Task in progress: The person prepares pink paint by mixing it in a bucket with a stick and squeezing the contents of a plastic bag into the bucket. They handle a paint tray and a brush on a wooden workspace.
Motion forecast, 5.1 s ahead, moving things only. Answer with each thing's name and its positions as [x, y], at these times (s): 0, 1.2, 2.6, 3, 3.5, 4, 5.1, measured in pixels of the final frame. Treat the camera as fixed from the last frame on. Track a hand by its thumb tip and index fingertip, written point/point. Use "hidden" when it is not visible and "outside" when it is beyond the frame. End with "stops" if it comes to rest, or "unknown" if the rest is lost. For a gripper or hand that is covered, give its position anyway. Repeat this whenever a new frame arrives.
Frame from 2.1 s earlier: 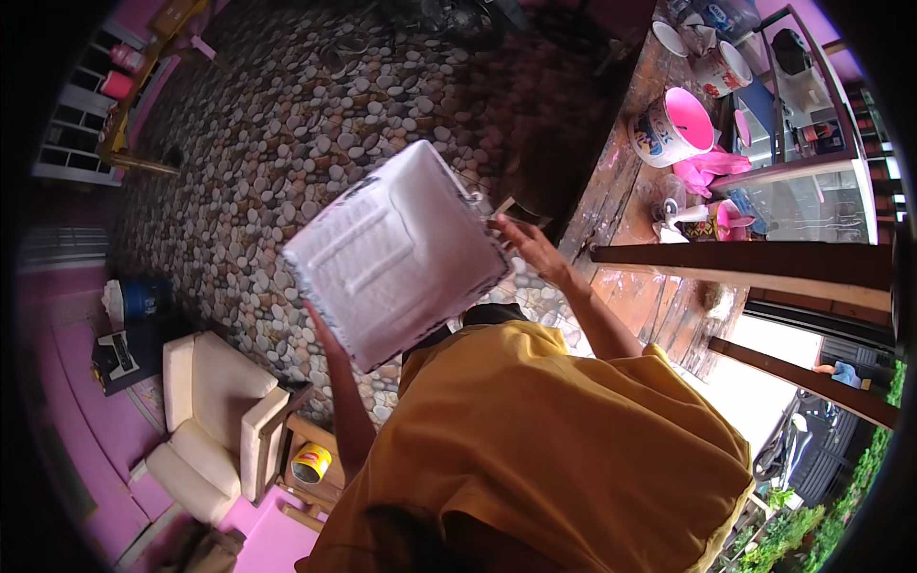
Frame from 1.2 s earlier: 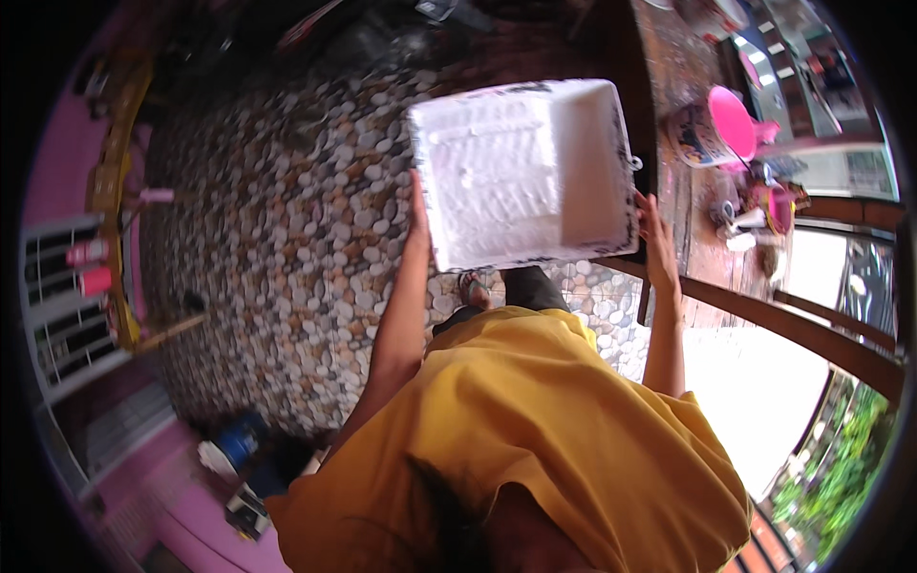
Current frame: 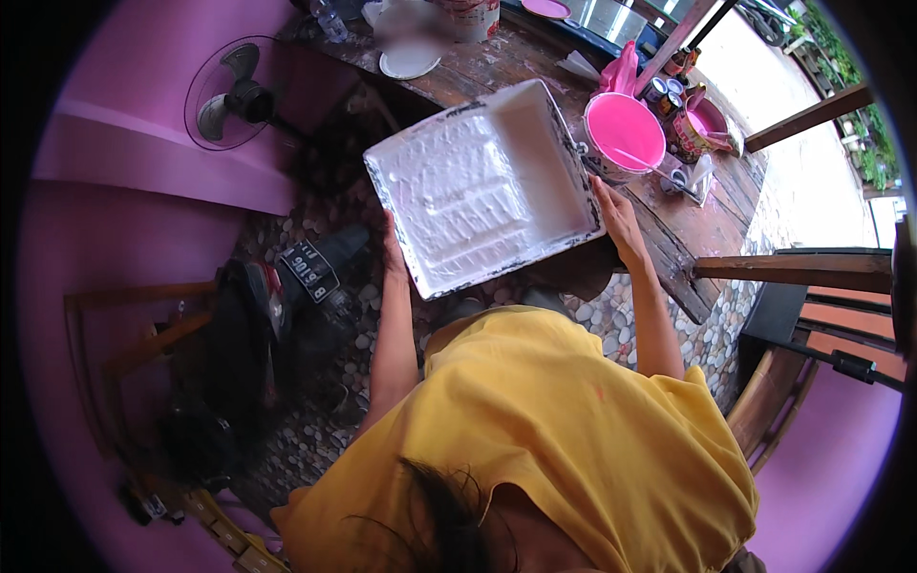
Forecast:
white paint tray: [484, 186] [515, 204] [546, 42] [585, 40] [616, 52] [627, 60] [515, 62]
left hand: [385, 210]/[401, 200] [406, 224]/[431, 214] [472, 17]/[473, 22] [550, 14]/[535, 28] [617, 54]/[590, 30] [626, 65]/[601, 37] [415, 56]/[428, 59]
right hand: [597, 181]/[590, 181] [616, 194]/[606, 188] [651, 64]/[630, 79] [661, 70]/[634, 81] [675, 82]/[637, 90] [679, 84]/[637, 92] [694, 98]/[685, 96]

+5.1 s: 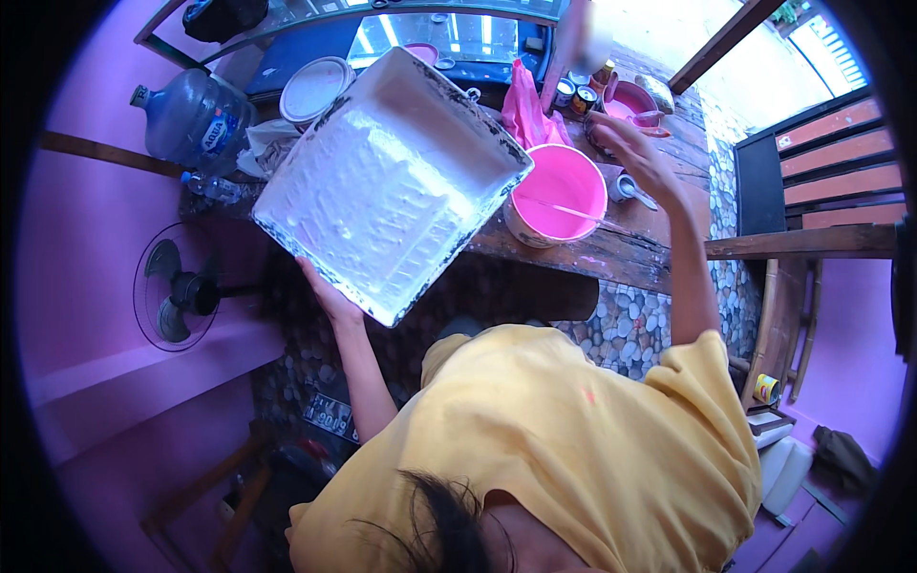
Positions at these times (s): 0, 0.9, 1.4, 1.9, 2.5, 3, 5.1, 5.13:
white paint tray: [394, 183] [383, 217] [398, 187] [394, 191] [393, 194] [395, 171] [433, 143] [433, 143]
long thin stirring stick: [595, 219] [588, 213] [589, 244] [569, 254] [559, 235] [582, 245] [581, 275] [582, 274]
round pink lid: [420, 53] [420, 53] [420, 53] [420, 53] [420, 53] [420, 53] [448, 124] [452, 130]
left hand: [298, 257]/[313, 232] [320, 268]/[342, 248] [355, 244]/[374, 231] [349, 251]/[375, 251] [357, 261]/[370, 257] [372, 231]/[390, 232] [407, 150]/[402, 147] [410, 156]/[405, 153]
right hand: [606, 129]/[592, 116] [605, 224]/[604, 220] [594, 240]/[593, 240] [592, 245]/[592, 248] [566, 233]/[569, 235] [596, 245]/[595, 247] [651, 334]/[635, 330] [651, 335]/[636, 330]

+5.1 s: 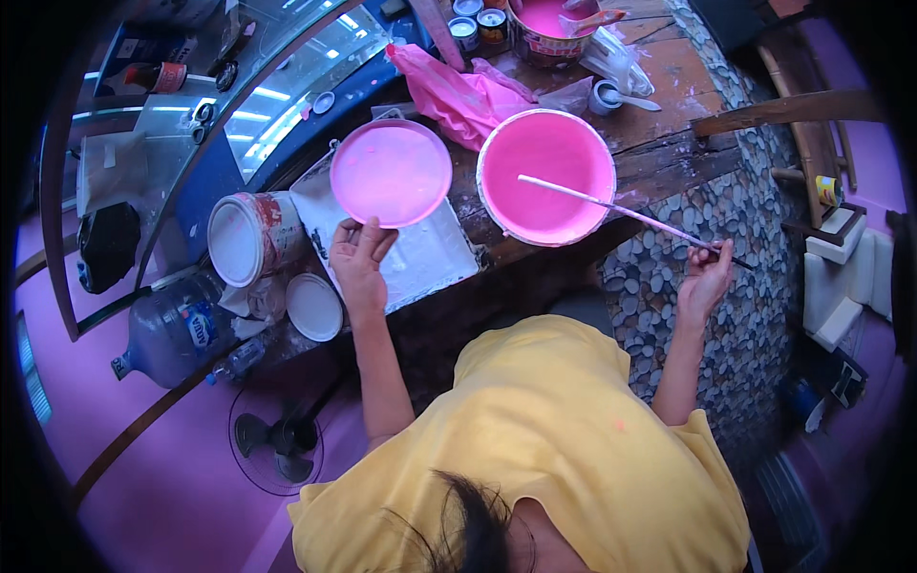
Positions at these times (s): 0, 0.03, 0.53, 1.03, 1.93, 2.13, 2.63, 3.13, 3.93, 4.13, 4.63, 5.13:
long thin stirring stick: [630, 213] [631, 212] [633, 218] [633, 225] [630, 223] [630, 222] [630, 221] [631, 215] [625, 224] [609, 213] [608, 200] [633, 201]
round pink lid: [391, 173] [401, 178] [491, 229] [515, 245] [515, 253] [515, 254] [514, 255] [515, 254] [518, 159] [465, 125] [298, 145] [288, 137]
left hand: [372, 219]/[365, 217] [380, 224]/[373, 222] [438, 264]/[434, 254] [460, 275]/[458, 262] [462, 282]/[460, 267] unknown

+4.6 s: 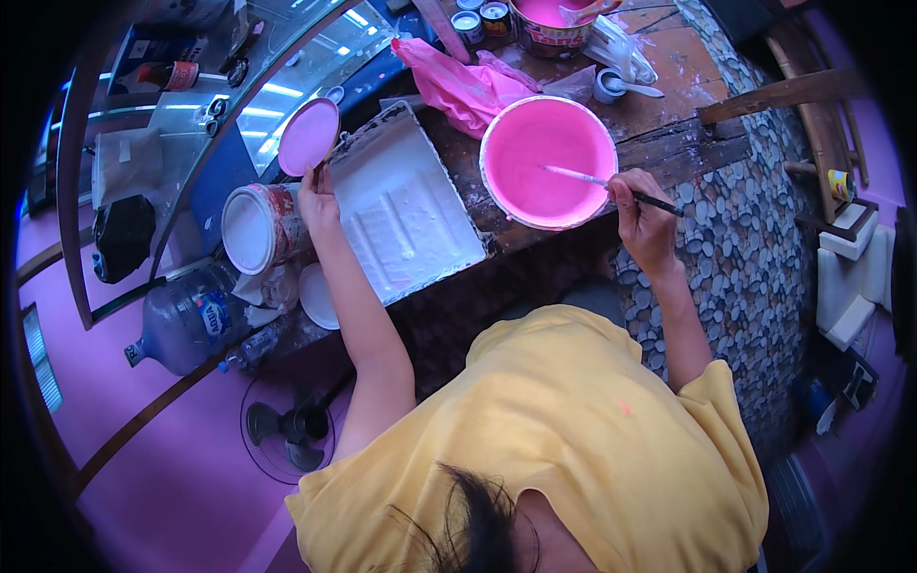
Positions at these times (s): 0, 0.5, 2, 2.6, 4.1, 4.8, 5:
long thin stirring stick: [608, 183] [633, 184] [612, 163] [622, 169] [627, 162] [611, 175] [620, 176]
left hand: [306, 166]/[311, 163] [298, 143]/[301, 139] [463, 364]/[465, 362] [463, 337]/[464, 335] stops
right hand: [618, 183]/[619, 185] [640, 182]/[640, 191] [623, 160]/[625, 163] [615, 142]/[620, 144] [633, 156]/[633, 160] [629, 160]/[625, 165] [676, 160]/[659, 174]

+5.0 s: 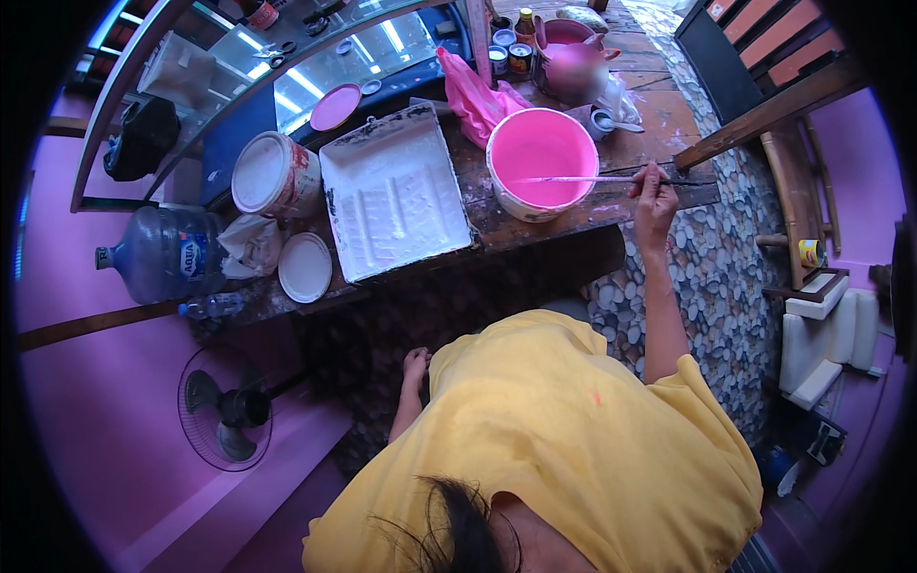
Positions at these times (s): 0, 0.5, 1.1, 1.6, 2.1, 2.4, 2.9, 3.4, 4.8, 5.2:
long thin stirring stick: [602, 179] [634, 192] [597, 190] stops
wide paintbrush with wooden handle: [603, 56] [603, 56] [603, 56] [603, 56] [603, 56] [603, 56] [603, 56] [603, 56] [593, 47] [604, 36]
left hand: [425, 347]/[426, 346] [426, 340]/[429, 341] [418, 281]/[447, 266] [475, 270]/[487, 256] [493, 252]/[504, 247] [473, 272]/[490, 265] [432, 382]/[442, 373] [430, 306]/[432, 307] [447, 324]/[449, 326] [441, 320]/[441, 321]
right hand: [648, 168]/[634, 182] [682, 195]/[667, 202] [609, 251]/[624, 221] [593, 292]/[597, 291] [619, 322]/[623, 320] [656, 335]/[659, 333] [676, 224]/[678, 222] [620, 80]/[636, 72] [611, 37]/[607, 34] [642, 27]/[635, 30]

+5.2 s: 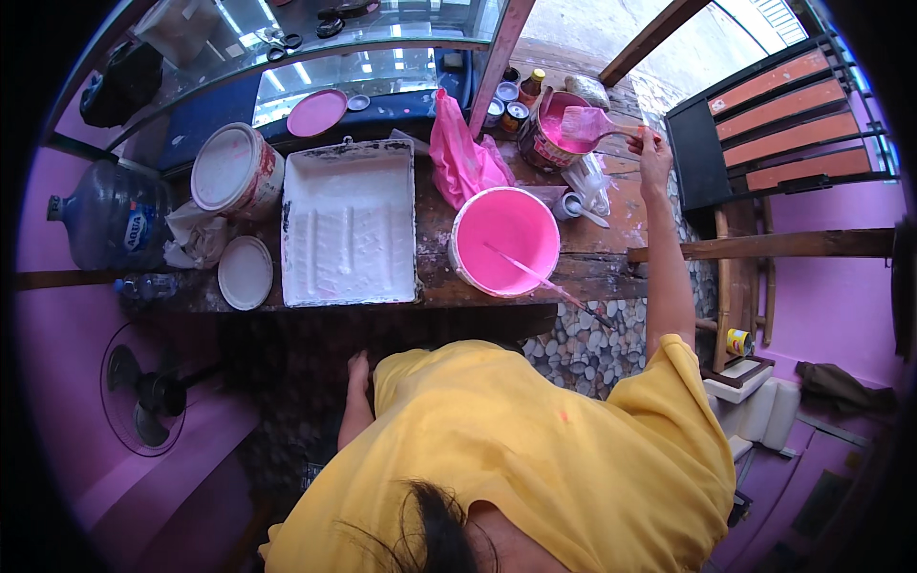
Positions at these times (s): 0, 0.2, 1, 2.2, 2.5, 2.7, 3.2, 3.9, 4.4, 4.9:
wide paintbrush with wooden handle: [605, 126] [588, 145] [590, 156] [611, 153] [618, 129] [591, 148] [611, 155] [634, 161] [589, 172] [595, 158]
right hand: [645, 127]/[636, 126] [622, 144]/[613, 146] [600, 184]/[595, 168] [653, 150]/[647, 151] [643, 136]/[642, 131] [604, 166]/[602, 146] [632, 166]/[630, 158] [661, 173]/[658, 172] [614, 198]/[607, 181] [628, 186]/[619, 187]

